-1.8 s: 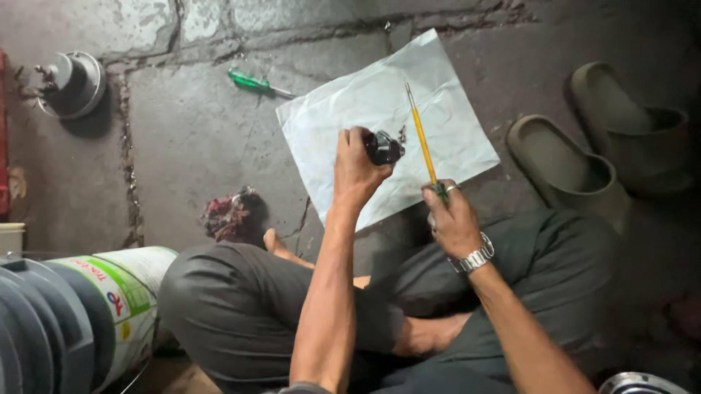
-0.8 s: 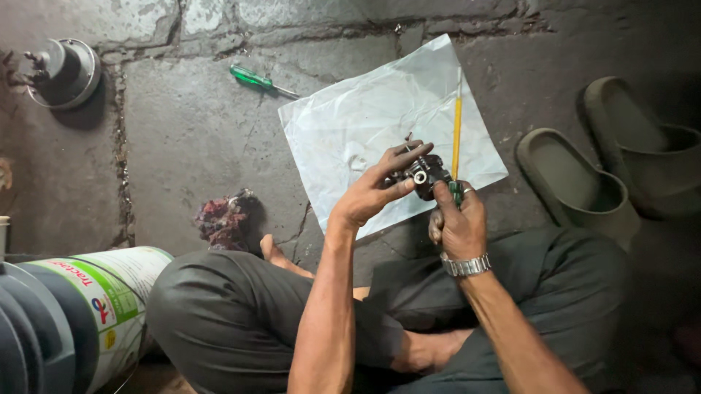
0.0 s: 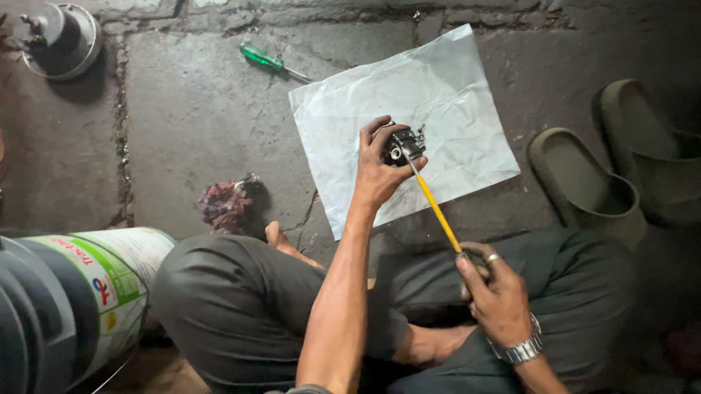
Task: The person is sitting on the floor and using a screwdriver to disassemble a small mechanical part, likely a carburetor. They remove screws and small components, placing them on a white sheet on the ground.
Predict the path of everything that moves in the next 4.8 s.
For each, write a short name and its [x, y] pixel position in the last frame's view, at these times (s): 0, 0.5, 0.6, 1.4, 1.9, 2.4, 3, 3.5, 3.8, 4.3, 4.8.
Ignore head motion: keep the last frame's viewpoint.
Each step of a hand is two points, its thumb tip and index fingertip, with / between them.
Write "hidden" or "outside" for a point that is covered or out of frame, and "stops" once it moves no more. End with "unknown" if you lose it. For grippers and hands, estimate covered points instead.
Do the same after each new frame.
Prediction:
small dark metal carburetor: [403, 148] [406, 151] [407, 152] [411, 157] [413, 157] [415, 157] [419, 162] [423, 166] [423, 164] [426, 167] [428, 168]
long yellow-shaft screwdriver with green handle: [448, 232] [454, 233] [456, 234] [473, 227] [489, 222] [493, 221] [516, 204] [545, 178] [467, 168] [456, 168] [457, 170]
left hand: [424, 163]/[406, 130] [427, 168]/[410, 134] [427, 168]/[410, 134] [429, 172]/[415, 137] [430, 174]/[419, 139] [432, 174]/[421, 139] [435, 180]/[425, 143] [435, 184]/[429, 148] [434, 184]/[428, 146] [435, 185]/[432, 148] [434, 190]/[434, 151]
right hand: [461, 262]/[458, 249] [472, 257]/[456, 254] [477, 256]/[457, 255] [482, 258]/[492, 232] [517, 252]/[517, 240] [524, 262]/[530, 241] [570, 233]/[575, 212] [535, 166]/[523, 168] [449, 160]/[454, 159] [435, 160]/[444, 160] [441, 162]/[444, 166]

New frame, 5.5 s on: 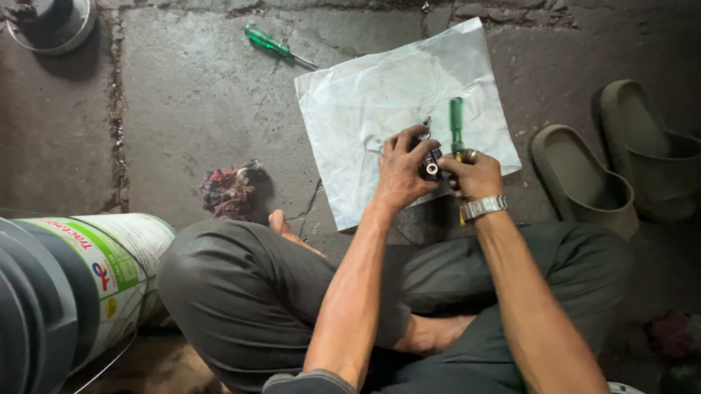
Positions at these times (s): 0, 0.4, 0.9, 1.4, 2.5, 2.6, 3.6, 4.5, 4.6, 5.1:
small dark metal carburetor: [429, 164] [430, 164] [432, 165] [432, 165] [431, 166] [432, 166] [418, 142] [418, 141] [419, 141] [423, 144]
long yellow-shaft screwdriver with green handle: [458, 164] [458, 167] [458, 166] [458, 167] [458, 169] [459, 169] [517, 131] [524, 129] [525, 127] [533, 108]
left hand: [434, 186]/[437, 146] [432, 186]/[437, 146] [433, 187]/[438, 148] [434, 190]/[438, 150] [433, 190]/[438, 149] [434, 188]/[437, 147] [440, 145]/[417, 138] [440, 145]/[416, 137] [440, 145]/[417, 138] [444, 150]/[419, 137]
right hand: [440, 160]/[446, 163] [442, 160]/[446, 165] [443, 160]/[445, 163] [442, 161]/[446, 165] [440, 164]/[445, 165] [441, 162]/[446, 164] [485, 124]/[504, 120] [495, 118]/[517, 122] [496, 116]/[519, 120] [505, 99]/[525, 104]

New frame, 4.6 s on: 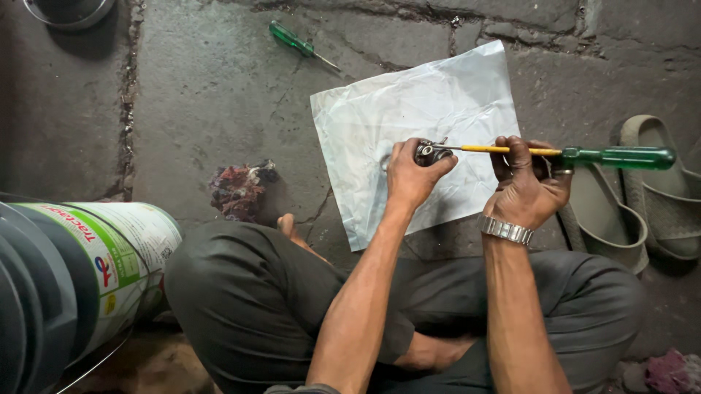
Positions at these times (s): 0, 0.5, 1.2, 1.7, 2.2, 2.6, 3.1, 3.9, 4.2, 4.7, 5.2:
small dark metal carburetor: [430, 153] [435, 157] [437, 157] [433, 150] [438, 149] [441, 150] [442, 150] [469, 174] [469, 177] stops
long yellow-shaft screwdriver with green handle: [542, 152] [552, 134] [550, 135] [529, 137] [546, 132] [551, 130] [555, 131] [546, 115] [491, 159] [488, 166] [494, 165]
left hand: [453, 160]/[429, 150] [456, 165]/[430, 149] [457, 164]/[431, 149] [456, 153]/[429, 148] [462, 150]/[426, 137] [465, 152]/[431, 139] [467, 155]/[433, 140] [483, 188]/[462, 155] [478, 191]/[463, 155] [476, 198]/[462, 158] [476, 198]/[464, 157]
right hand: [515, 138]/[537, 145] [525, 122]/[544, 129] [527, 125]/[540, 126] [490, 128]/[514, 112] [512, 125]/[533, 107] [519, 121]/[539, 105] [521, 125]/[541, 107] [516, 129]/[517, 119] [479, 169]/[476, 160] [474, 172]/[476, 169] [483, 168]/[485, 168]

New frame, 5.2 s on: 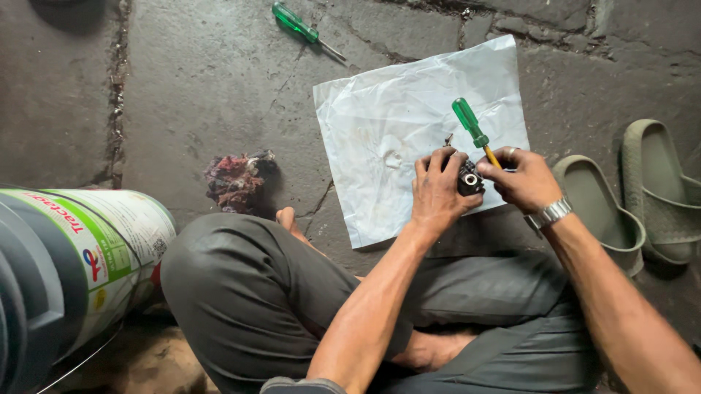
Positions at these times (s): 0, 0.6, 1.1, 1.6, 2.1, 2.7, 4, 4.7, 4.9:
small dark metal carburetor: [469, 178] [450, 153] [434, 148] [439, 151] [436, 143] [434, 145] [455, 144] [471, 152] [478, 156]
long yellow-shaft screwdriver with green handle: [495, 163] [534, 165] [554, 151] [606, 189] [564, 238] [481, 240] [569, 219] [641, 208] [645, 203]
left hand: [475, 196]/[465, 155] [449, 167]/[452, 121] [440, 162]/[433, 117] [444, 160]/[433, 118] [448, 153]/[422, 113] [453, 155]/[423, 114] [481, 157]/[445, 120] [492, 168]/[466, 126] [494, 172]/[473, 129]
right hand: [484, 166]/[485, 166] [533, 181]/[528, 169] [503, 168]/[499, 152] [611, 200]/[606, 179] [502, 247]/[514, 218] [452, 227]/[453, 207] [597, 209]/[553, 198] [660, 200]/[591, 192] [653, 192]/[592, 195]

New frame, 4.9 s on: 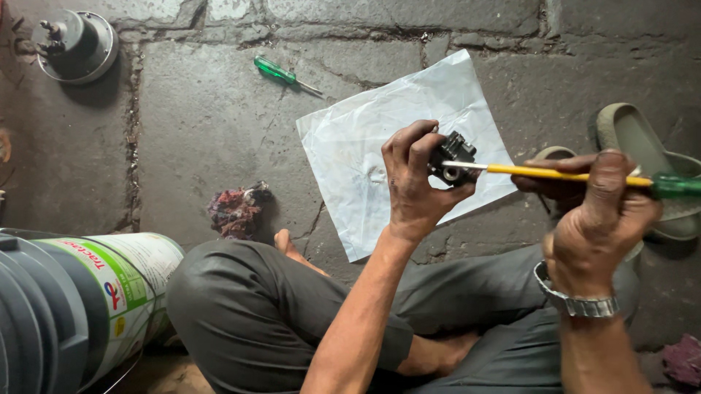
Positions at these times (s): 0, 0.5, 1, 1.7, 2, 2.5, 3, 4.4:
small dark metal carburetor: [452, 160] [446, 158] [434, 161] [405, 173] [396, 178] [400, 178] [406, 183] [414, 185]
long yellow-shaft screwdriver with green handle: [613, 180] [516, 174] [469, 160] [460, 107] stops
short green-handled screwdriver: [287, 77] [287, 77] [287, 77] [287, 77] [292, 78] [456, 132] [435, 152] [445, 151]
left hand: [472, 173]/[440, 136] [460, 169]/[437, 134] [439, 170]/[430, 138] [422, 169]/[408, 171] [419, 175]/[412, 172] [423, 175]/[396, 169] [429, 180]/[396, 170] [437, 181]/[400, 171]
right hand: [610, 168]/[563, 180] [495, 156]/[486, 164] [443, 156]/[444, 156] [341, 94]/[345, 81] [307, 88]/[301, 73] [457, 149]/[506, 117] [441, 173]/[485, 157] [454, 161]/[508, 140]

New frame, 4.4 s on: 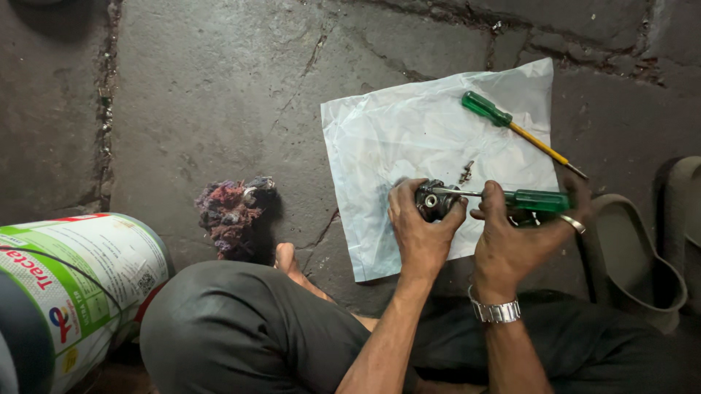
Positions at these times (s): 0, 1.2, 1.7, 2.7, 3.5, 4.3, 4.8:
small dark metal carburetor: [436, 200] [442, 204] [442, 203] [446, 203] [455, 212] [456, 215] [459, 216]
short green-handled screwdriver: [503, 198] [503, 191] [499, 200] [539, 222] [506, 167] [548, 193] [511, 193]
left hand: [462, 202]/[423, 181] [467, 208]/[428, 183] [468, 206]/[429, 183] [472, 207]/[431, 184] [476, 222]/[446, 189] [472, 227]/[447, 193] [474, 229]/[451, 193]
right hand: [489, 185]/[563, 180] [499, 183]/[563, 164] [497, 197]/[560, 185] [571, 195]/[607, 182] [573, 101]/[547, 107] [592, 134]/[572, 133] [547, 148]/[533, 148]

